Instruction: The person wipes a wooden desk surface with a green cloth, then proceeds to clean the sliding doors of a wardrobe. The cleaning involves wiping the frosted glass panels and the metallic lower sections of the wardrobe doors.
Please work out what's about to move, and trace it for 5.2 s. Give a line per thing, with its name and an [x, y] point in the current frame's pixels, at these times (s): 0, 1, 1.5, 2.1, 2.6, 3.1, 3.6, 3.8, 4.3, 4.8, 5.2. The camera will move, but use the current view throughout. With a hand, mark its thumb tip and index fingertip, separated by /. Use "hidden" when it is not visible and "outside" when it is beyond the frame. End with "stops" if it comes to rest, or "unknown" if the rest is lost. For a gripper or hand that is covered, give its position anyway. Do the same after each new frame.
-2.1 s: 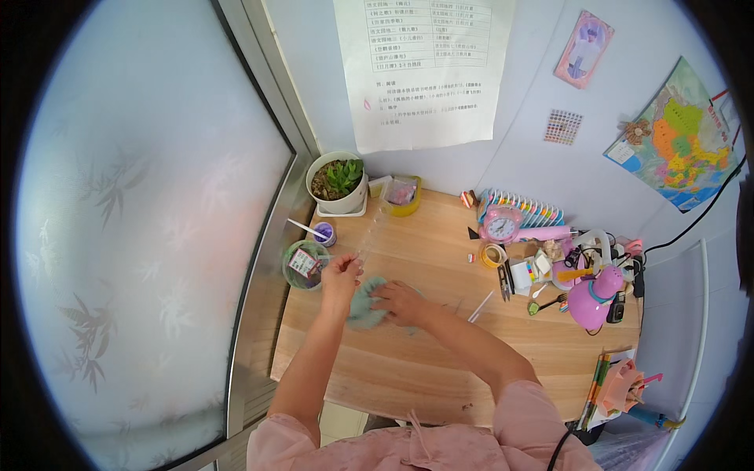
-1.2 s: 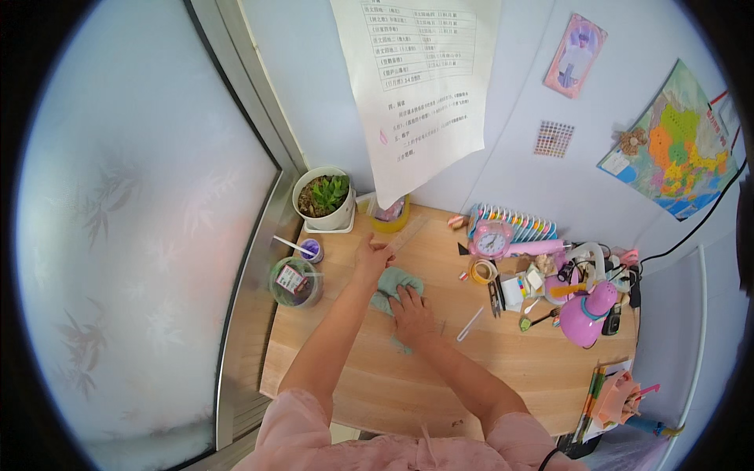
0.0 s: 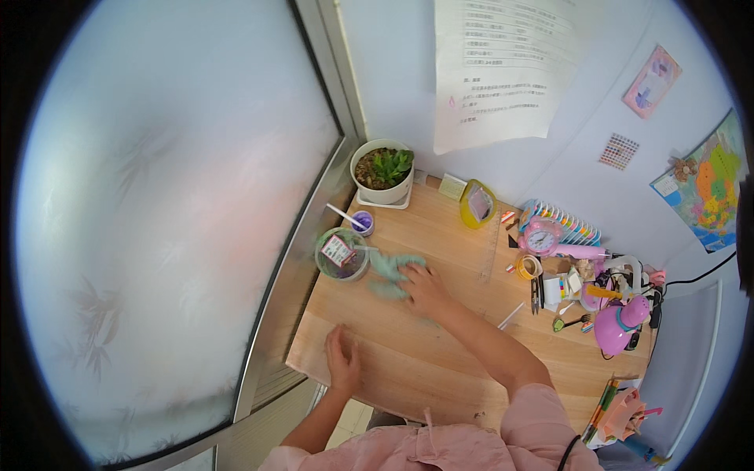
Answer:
green cloth: [392, 273] [395, 300] [335, 306] [408, 320] [438, 317] [467, 345] [345, 386] [429, 336] [417, 375] [408, 379] [577, 383]
round clear plastic tub: [342, 253] [411, 251] [438, 209] stops
small purple cup: [363, 223] [395, 219] [346, 234] stops
white plastic stick: [345, 215] [395, 219] [342, 228] [342, 228] [363, 246] [352, 259] stops
left hand: [355, 345]/[340, 327] [387, 224]/[375, 215] [331, 383]/[332, 376] [334, 264]/[326, 253] [362, 266]/[357, 251] [331, 373]/[330, 365] [311, 404]/[311, 397] [296, 430]/[297, 424] [284, 436]/[286, 430] [350, 413]/[350, 404] [400, 362]/[381, 343]
right hand: [410, 300]/[398, 285] [404, 319]/[395, 299] [348, 328]/[338, 312] [425, 336]/[416, 320] [443, 342]/[442, 321] [475, 362]/[474, 345] [375, 395]/[359, 386] [424, 347]/[429, 329] [427, 395]/[420, 385] [422, 400]/[417, 388] [560, 387]/[576, 379]

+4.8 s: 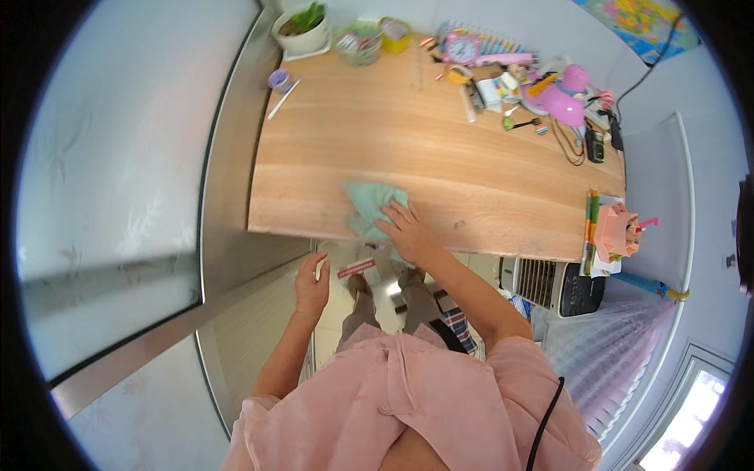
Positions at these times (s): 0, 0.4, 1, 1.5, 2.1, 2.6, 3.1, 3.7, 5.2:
green cloth: [375, 210] [556, 198] [463, 150] [376, 127] [321, 146] [248, 205] [299, 164] [275, 189] [544, 199]
left hand: [326, 263]/[323, 253] [361, 195]/[337, 179] [363, 195]/[338, 180] [335, 207]/[307, 193] [318, 214]/[297, 200] [260, 216]/[243, 203] [317, 170]/[301, 154] [285, 200]/[272, 179] [540, 212]/[549, 195]
right hand: [397, 232]/[386, 217] [539, 204]/[553, 193] [455, 180]/[457, 156] [376, 155]/[371, 135] [319, 172]/[316, 151] [260, 215]/[259, 205] [461, 220]/[468, 201] [478, 219]/[487, 203] [546, 257]/[552, 249]

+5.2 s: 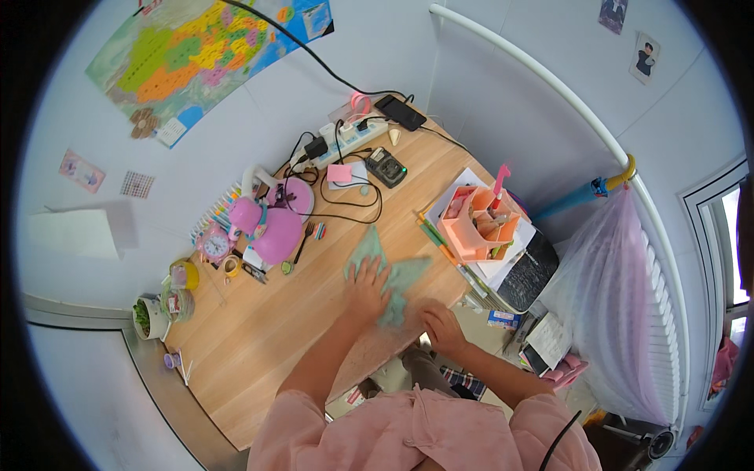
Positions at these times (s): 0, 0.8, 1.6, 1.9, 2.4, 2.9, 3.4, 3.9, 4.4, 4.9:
green cloth: [384, 273] [360, 325] [142, 420] hidden hidden hidden hidden hidden hidden hidden
left hand: [391, 287]/[386, 264] [373, 337]/[367, 319] [166, 447]/[151, 428] unknown
right hand: [425, 326]/[424, 315] [368, 284]/[365, 276] [146, 418]/[127, 395] unknown

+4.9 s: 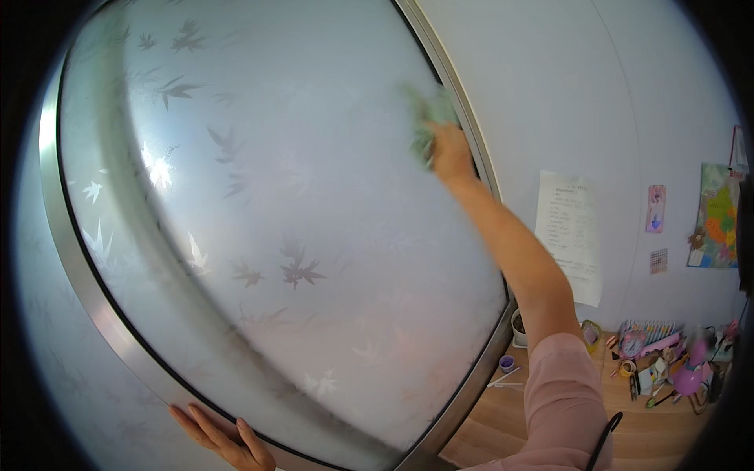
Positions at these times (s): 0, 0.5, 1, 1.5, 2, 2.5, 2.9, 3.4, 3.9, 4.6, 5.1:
green cloth: [428, 120] [487, 230] [436, 290] [504, 311] [477, 356] [421, 403] [461, 409] [468, 397] [414, 460] [330, 437] [277, 430]
left hand: [243, 420]/[189, 404] [234, 425]/[179, 409] [235, 422]/[179, 406] [234, 420]/[179, 403] [218, 424]/[176, 406] [222, 421]/[181, 407] [232, 416]/[189, 402] [231, 417]/[189, 403] [228, 417]/[189, 406] [227, 430]/[190, 400] outside
right hand: [422, 138]/[418, 126] [477, 243]/[483, 229] [438, 309]/[440, 294] [495, 314]/[503, 308] [477, 351]/[485, 346] [401, 414]/[415, 396] [453, 413]/[458, 407] [465, 398]/[467, 395] [417, 455]/[419, 447] [309, 467]/[292, 451] [278, 459]/[254, 448]

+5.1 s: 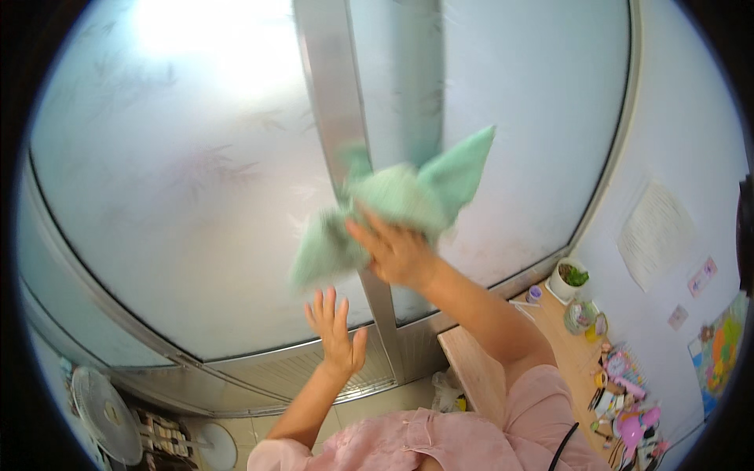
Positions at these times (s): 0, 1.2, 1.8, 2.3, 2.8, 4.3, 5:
green cloth: [391, 210] [305, 311] [293, 341] [343, 339] [413, 349] [516, 298] [389, 347]
left hand: [363, 327]/[343, 298] [368, 449]/[366, 446] outside outside [399, 461]/[398, 458] [373, 430]/[373, 423] [374, 430]/[372, 422]
right hand: [363, 245]/[354, 219] [303, 284]/[284, 271] [294, 343]/[277, 335] [334, 341]/[331, 322] [408, 347]/[408, 333] [506, 287]/[504, 281] [385, 345]/[393, 335]

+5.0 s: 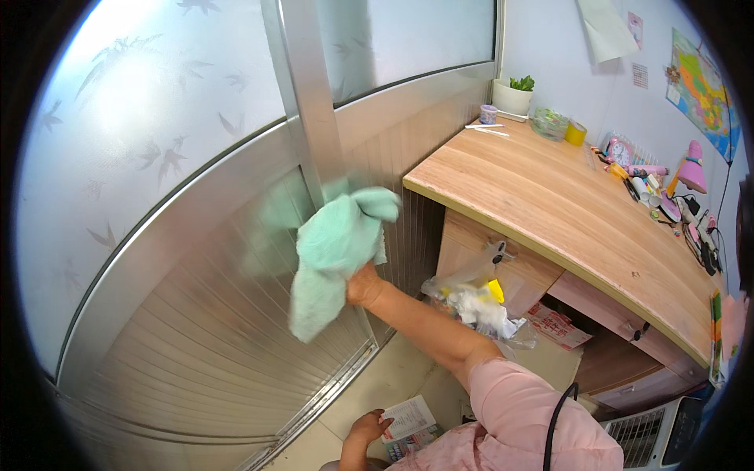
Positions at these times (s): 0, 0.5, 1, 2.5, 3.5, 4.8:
green cloth: [338, 250] [372, 243] [382, 272] [345, 141] [152, 269] [126, 310]
left hand: [393, 420]/[381, 412] [398, 423]/[386, 414] [401, 432]/[390, 422] [393, 421]/[381, 411] [212, 302]/[167, 256] [162, 304]/[132, 284]
right hand: [331, 251]/[336, 222] [357, 255]/[373, 225] [365, 283]/[383, 254] [329, 161]/[366, 112] [192, 291]/[155, 262] [499, 224]/[482, 190]

